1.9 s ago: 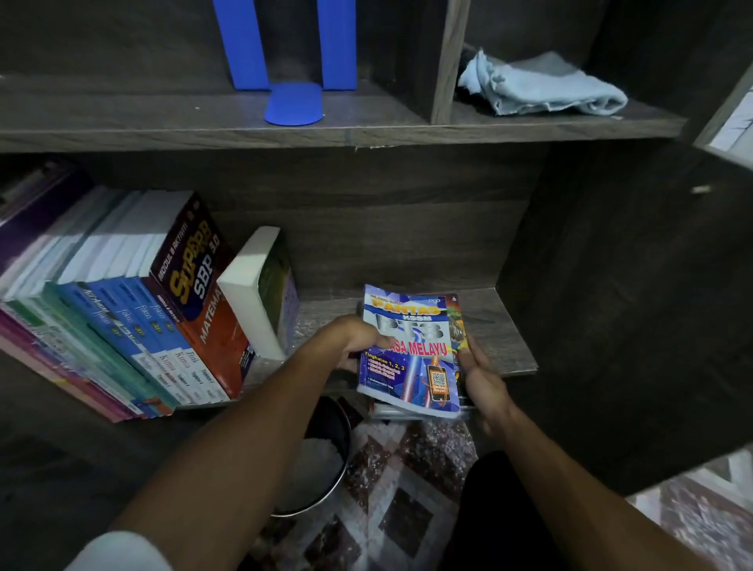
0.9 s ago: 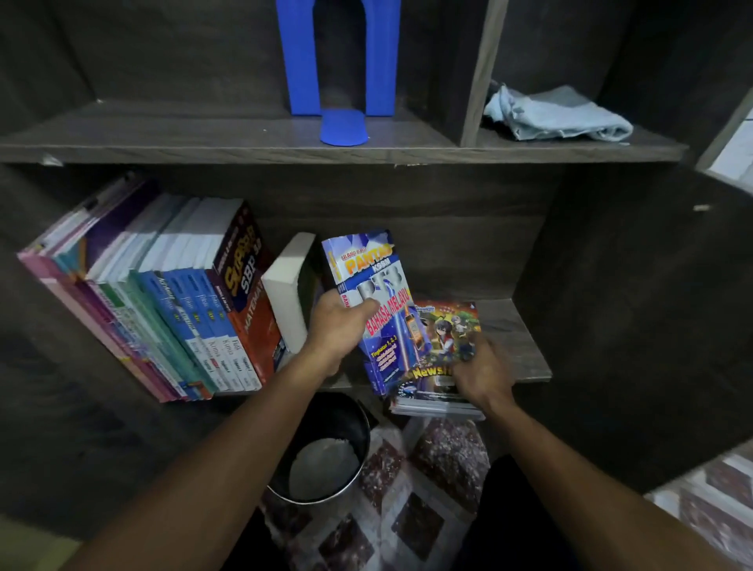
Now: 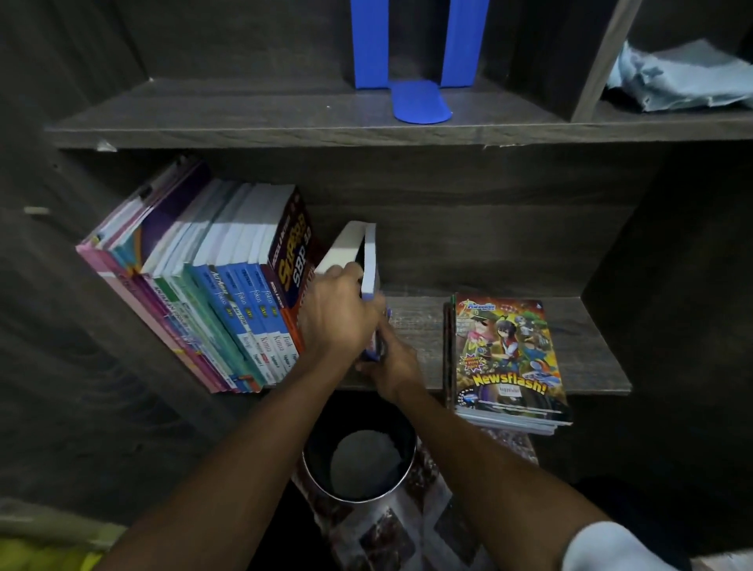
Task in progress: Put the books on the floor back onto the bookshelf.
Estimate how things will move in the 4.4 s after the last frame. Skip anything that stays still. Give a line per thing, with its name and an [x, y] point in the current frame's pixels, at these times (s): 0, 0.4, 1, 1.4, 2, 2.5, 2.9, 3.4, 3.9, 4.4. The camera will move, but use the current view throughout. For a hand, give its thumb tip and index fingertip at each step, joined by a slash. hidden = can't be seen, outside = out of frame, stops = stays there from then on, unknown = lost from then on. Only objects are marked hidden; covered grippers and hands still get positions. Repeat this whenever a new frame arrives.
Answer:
blue Bahasa Melayu book: [372, 280] [372, 286] [389, 292] [391, 295] [392, 293] [396, 294] [393, 289] [361, 287] [359, 282] [338, 296]
thick purple novel: [342, 259] [347, 287] [328, 315] [325, 297] [349, 323] [345, 301] [336, 295] [336, 293] [332, 307] [284, 270]
left hand: [376, 287]/[358, 282] [359, 259]/[337, 231] [360, 256]/[339, 253] [340, 256]/[321, 247] [356, 349]/[330, 323] [353, 309]/[325, 284] [365, 324]/[332, 325] [338, 272]/[329, 247] [336, 265]/[309, 239] [276, 214]/[248, 168]
right hand: [362, 361]/[373, 320] [351, 353]/[370, 302] [371, 351]/[379, 313] [373, 351]/[380, 316] [374, 354]/[375, 326] [383, 352]/[384, 334] [379, 352]/[375, 325] [358, 347]/[353, 327] [359, 339]/[353, 320] [335, 345]/[335, 321]

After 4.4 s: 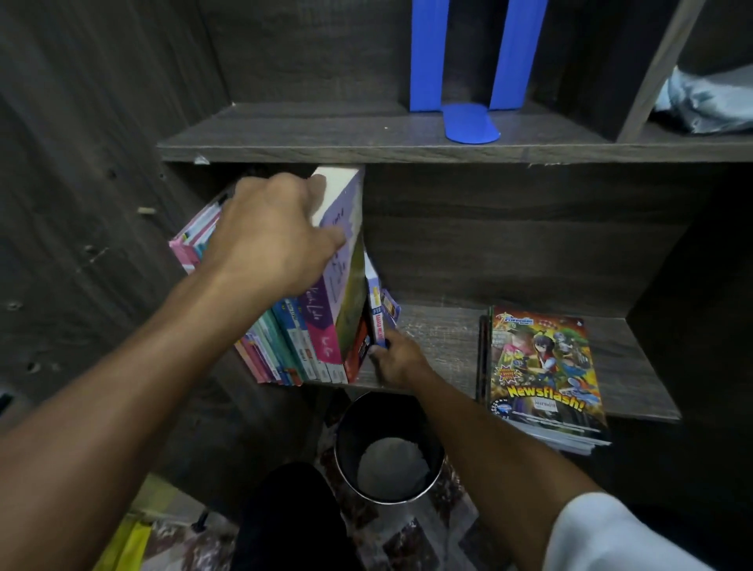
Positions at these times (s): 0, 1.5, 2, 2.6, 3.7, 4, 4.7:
blue Bahasa Melayu book: [379, 301] [347, 271] stops
thick purple novel: [338, 271] [371, 285] [374, 278] [395, 290] stops
Newsflash comic book: [545, 372] [545, 372] [545, 372] [545, 372] [549, 366] [550, 377] [449, 295]
left hand: [339, 220]/[317, 180] [382, 321]/[331, 265] [384, 327]/[337, 270] [413, 354]/[410, 324] [514, 393]/[486, 387] [517, 383]/[508, 380] [418, 302]/[414, 301]
right hand: [373, 348]/[374, 325] [375, 335]/[378, 324] [381, 329]/[383, 307] [451, 350]/[444, 323] [565, 398]/[571, 378] [568, 394]/[574, 370] [565, 401]/[566, 369]

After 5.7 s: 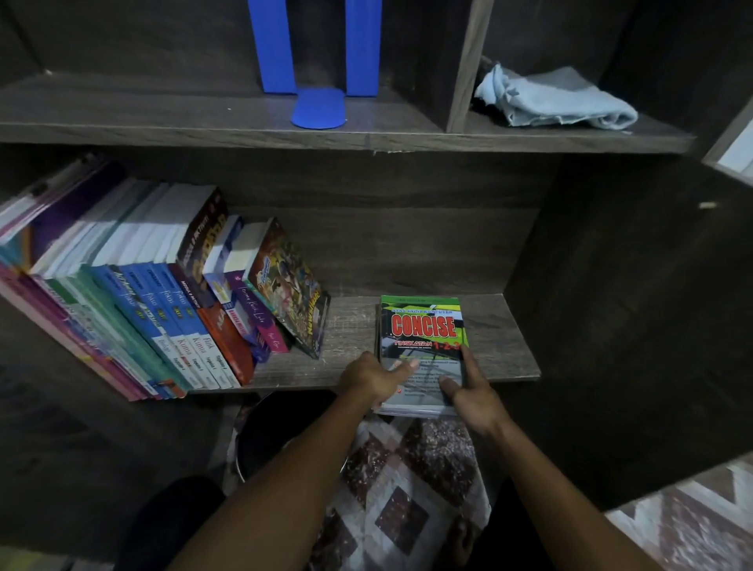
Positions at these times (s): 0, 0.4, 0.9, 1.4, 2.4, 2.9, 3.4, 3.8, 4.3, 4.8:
thick purple novel: [247, 288] [247, 288] [247, 288] [247, 288] [247, 288] [247, 288] [242, 251] [280, 282] [193, 259] [149, 306]
Newsflash comic book: [288, 286] [288, 286] [288, 286] [288, 286] [288, 286] [232, 251] [280, 263] [312, 270] [261, 259] [245, 254]
green and grey Concise book: [421, 353] [422, 354] [397, 362] [320, 291] [300, 289] [297, 278] [320, 273] [343, 273] [288, 275] [270, 282]
left hand: [414, 355]/[371, 365] [416, 367]/[388, 381] [371, 370]/[371, 368] [332, 332]/[323, 310] [300, 304]/[288, 332] [291, 284]/[259, 287] [274, 286]/[255, 257] [284, 279]/[254, 247] [216, 221]/[172, 237] [165, 248]/[121, 270]
right hand: [442, 376]/[451, 338] [451, 364]/[463, 339] [450, 368]/[448, 358] [470, 369]/[468, 357] [449, 375]/[467, 355] [287, 350]/[307, 309] [307, 312]/[312, 301] [329, 316]/[324, 310] [280, 314]/[277, 307] [260, 331]/[245, 310]

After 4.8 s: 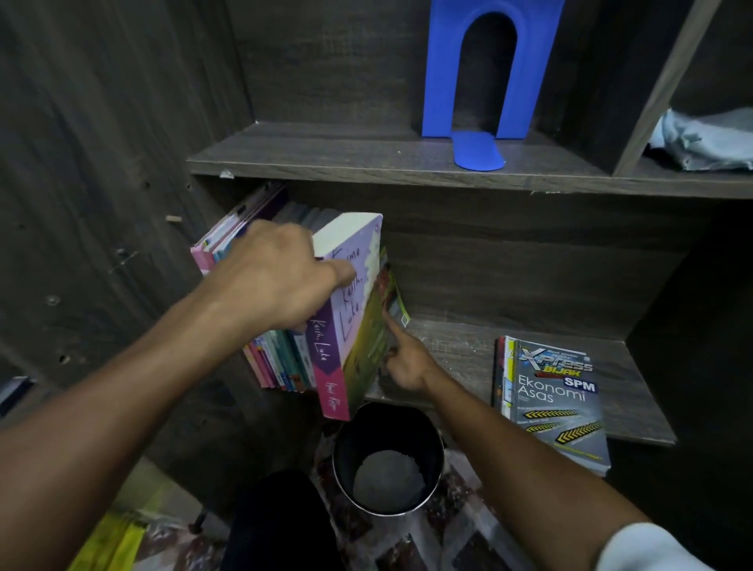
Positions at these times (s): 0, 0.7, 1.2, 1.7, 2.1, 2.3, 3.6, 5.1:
thick purple novel: [349, 312] [392, 314] [393, 287] [395, 290] [395, 302] stops
Newsflash comic book: [385, 276] [364, 271] stops
green and grey Concise book: [395, 300] [372, 271] stops
grey Ekonomi Asas book: [555, 403] [555, 403] [555, 403] [555, 403] [555, 403] [555, 403] [575, 399] [493, 317]
left hand: [350, 265]/[312, 279] [396, 316]/[365, 312] [401, 313]/[377, 298] [394, 329]/[376, 269] [393, 348]/[383, 296] [398, 380]/[396, 339] [534, 418]/[505, 395] [450, 361]/[445, 345]
right hand: [378, 344]/[367, 322] [374, 388]/[386, 342] [392, 325]/[390, 338] [387, 345]/[396, 316] [403, 351]/[402, 322] [430, 368]/[429, 324] [579, 432]/[599, 408] [568, 433]/[582, 402]

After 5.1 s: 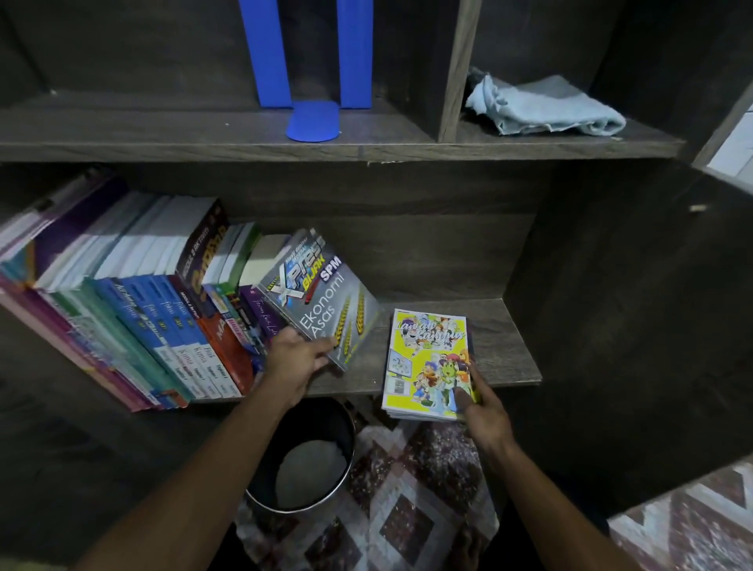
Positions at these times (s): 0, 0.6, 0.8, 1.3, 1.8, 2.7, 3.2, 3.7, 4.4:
grey Ekonomi Asas book: [320, 299] [306, 289] stops
yellow cartoon comic book: [427, 364] [427, 364] [427, 364] [427, 363] [401, 350] [304, 291] stops
dark Cerita Hantu Thailand book: hidden hidden hidden hidden [441, 352] [441, 352] [434, 357] [408, 352] [305, 313]
left hand: [336, 344]/[331, 329] [320, 322]/[324, 344] [315, 323]/[326, 349] [415, 386]/[382, 377] [379, 383]/[393, 368] [345, 341]/[325, 356] [419, 387]/[397, 388] [385, 371]/[385, 368] [349, 373]/[344, 378]
right hand: [454, 391]/[464, 360] [454, 387]/[462, 358] [455, 387]/[465, 360] [471, 385]/[467, 364] [455, 394]/[463, 362] [456, 394]/[466, 361] [469, 378]/[464, 365] [466, 395]/[465, 365] [316, 300]/[337, 296]

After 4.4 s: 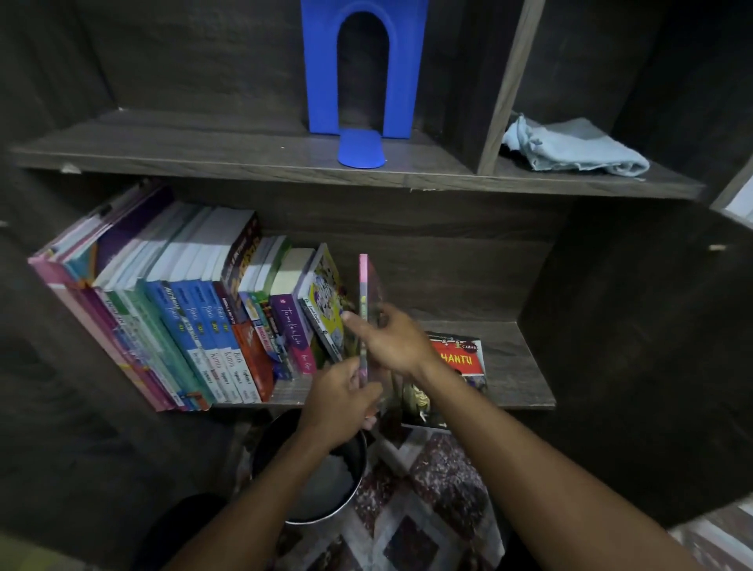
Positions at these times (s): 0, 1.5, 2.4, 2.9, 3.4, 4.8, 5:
thick purple novel: [289, 306] [289, 306] [289, 306] [294, 312] [298, 317] [316, 309] [312, 310]
grey Ekonomi Asas book: [306, 308] [306, 308] [306, 308] hidden hidden [332, 331] [329, 332]
yellow cartoon comic book: [324, 300] [324, 300] [324, 300] [324, 300] [324, 300] [343, 319] [340, 318]
dark Cerita Hantu Thailand book: [366, 324] [320, 276] [321, 285] [276, 304] [193, 368] [282, 297] [281, 297]
left hand: [373, 385]/[368, 390] [349, 275]/[303, 271] [340, 289]/[306, 277] [299, 317]/[304, 316] [199, 376]/[202, 380] [289, 333]/[284, 345] [289, 334]/[286, 349]
right hand: [348, 313]/[364, 310] [317, 338]/[338, 308] [345, 351]/[343, 330] [317, 381]/[314, 341] [268, 299]/[256, 271] [312, 298]/[303, 283] [310, 302]/[297, 284]

